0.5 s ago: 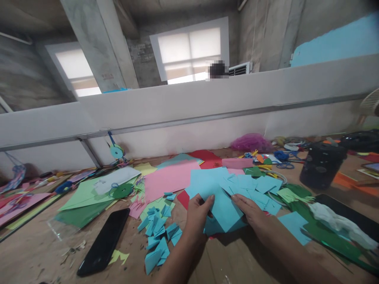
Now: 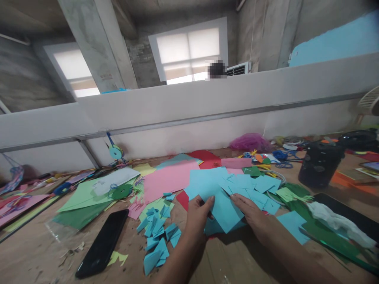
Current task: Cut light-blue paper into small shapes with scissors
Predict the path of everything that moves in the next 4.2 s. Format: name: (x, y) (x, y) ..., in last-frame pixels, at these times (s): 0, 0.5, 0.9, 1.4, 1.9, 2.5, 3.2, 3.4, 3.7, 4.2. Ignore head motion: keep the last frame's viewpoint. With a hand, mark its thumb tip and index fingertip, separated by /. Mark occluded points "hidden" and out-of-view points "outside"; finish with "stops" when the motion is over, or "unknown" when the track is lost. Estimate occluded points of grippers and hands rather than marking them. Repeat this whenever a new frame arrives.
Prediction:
light-blue paper strip: (216, 199) (216, 199) (218, 199) (218, 201) (219, 202) (220, 203) (223, 206) (224, 206) stops
left hand: (216, 196)/(214, 201) (216, 196)/(214, 201) (217, 196)/(214, 202) (219, 198)/(215, 203) (220, 199)/(216, 203) (222, 200)/(216, 206) (223, 202)/(218, 208) (224, 203)/(218, 210) (223, 203)/(218, 210) (227, 205)/(221, 211)

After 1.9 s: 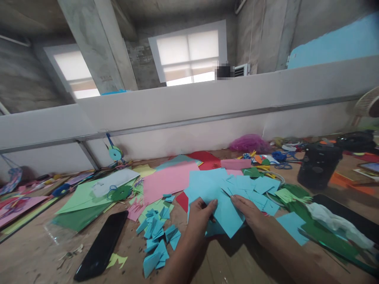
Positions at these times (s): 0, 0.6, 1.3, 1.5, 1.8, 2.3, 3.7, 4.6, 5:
light-blue paper strip: (219, 204) (220, 205) (223, 207) (223, 208) (224, 208) (225, 210) (228, 215) stops
left hand: (219, 200)/(216, 204) (221, 201)/(216, 207) (222, 203)/(218, 210) (223, 204)/(218, 211) (223, 204)/(218, 211) (227, 206)/(220, 213) (218, 199)/(213, 206) (222, 201)/(218, 205) (222, 203)/(219, 206)

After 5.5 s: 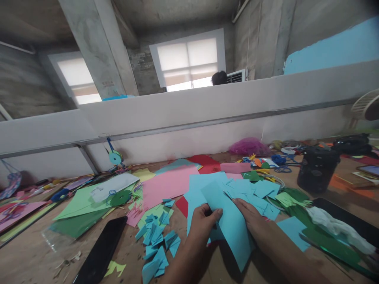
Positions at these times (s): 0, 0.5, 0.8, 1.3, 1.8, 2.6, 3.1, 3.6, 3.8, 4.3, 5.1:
light-blue paper strip: (229, 223) (230, 221) (231, 221) (233, 222) (235, 224) (246, 240) (235, 231) (237, 245) (240, 252) (245, 260) (243, 257)
small dark scissors: (231, 199) (232, 198) (232, 198) (233, 198) (234, 197) (238, 195) (236, 195) (242, 192) (237, 197) (229, 200) (224, 203)
left hand: (225, 209)/(221, 213) (227, 211)/(223, 215) (228, 212)/(224, 217) (230, 214)/(226, 218) (232, 218)/(230, 216) (234, 219)/(231, 220) (225, 212)/(225, 213) (231, 222)/(230, 223) (230, 218)/(229, 216) (221, 208)/(217, 211) (221, 208)/(216, 213)
right hand: (233, 199)/(235, 210) (234, 199)/(233, 206) (234, 199)/(233, 205) (235, 199)/(235, 206) (236, 199)/(238, 209) (240, 193)/(235, 200) (231, 200)/(234, 203) (236, 196)/(237, 199) (231, 204)/(233, 203) (233, 201)/(226, 204) (233, 212)/(223, 205)

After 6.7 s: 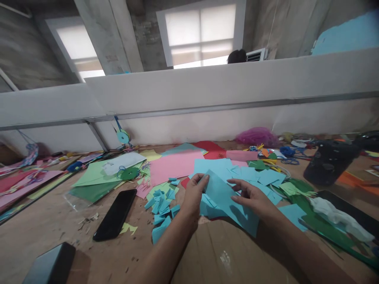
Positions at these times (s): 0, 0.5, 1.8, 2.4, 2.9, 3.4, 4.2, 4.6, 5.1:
light-blue paper strip: (230, 202) (243, 207) (225, 184) (225, 184) (234, 202) (242, 200) (251, 194) (231, 180) (220, 176)
left hand: (210, 176)/(209, 179) (220, 182)/(228, 196) (223, 185)/(225, 186) (224, 186)/(223, 182) (234, 203)/(235, 201) (220, 184)/(227, 187) (260, 230)/(258, 197) (248, 207)/(248, 193) (221, 186)/(222, 191)
right hand: (234, 194)/(229, 184) (243, 193)/(242, 194) (233, 189)/(231, 189) (234, 192)/(235, 193) (240, 183)/(236, 179) (252, 177)/(252, 174) (258, 176)/(251, 177) (251, 178)/(249, 179) (233, 191)/(229, 199)

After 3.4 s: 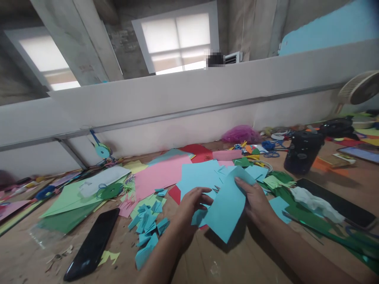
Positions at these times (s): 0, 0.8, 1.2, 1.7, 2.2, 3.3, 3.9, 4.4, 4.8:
light-blue paper strip: (229, 204) (236, 196) (215, 185) (203, 183) (198, 186) (205, 187) stops
left hand: (204, 190)/(212, 192) (245, 235)/(241, 199) (231, 212)/(232, 196) (205, 193)/(208, 198) (200, 186)/(201, 188) (210, 196)/(211, 202) (213, 195)/(215, 195) stops
right hand: (235, 178)/(235, 174) (240, 176)/(234, 178) (233, 180)/(233, 181) (216, 197)/(213, 206) (224, 206)/(213, 186) (222, 191)/(226, 194) (220, 192)/(224, 190) (220, 191)/(226, 197) (220, 190)/(225, 197)

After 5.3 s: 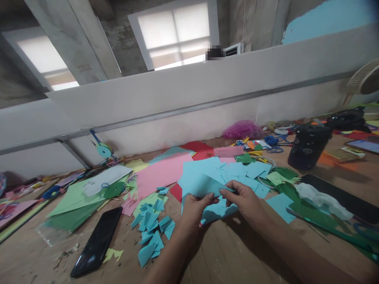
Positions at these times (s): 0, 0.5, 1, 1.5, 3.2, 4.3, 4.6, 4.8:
light-blue paper strip: (204, 184) (204, 184) (204, 183) (201, 180) (224, 197) (235, 200) (237, 201) (239, 201)
left hand: (216, 193)/(215, 192) (216, 193)/(215, 199) (214, 191)/(213, 200) (212, 192)/(211, 202) (217, 194)/(214, 205) (209, 195)/(214, 206) (211, 192)/(215, 206) (214, 195)/(216, 209)
right hand: (220, 189)/(225, 195) (219, 192)/(226, 197) (219, 192)/(227, 198) (220, 191)/(222, 190) (218, 198)/(216, 191) (226, 194)/(223, 194) (229, 192)/(223, 193) (229, 191)/(224, 193)

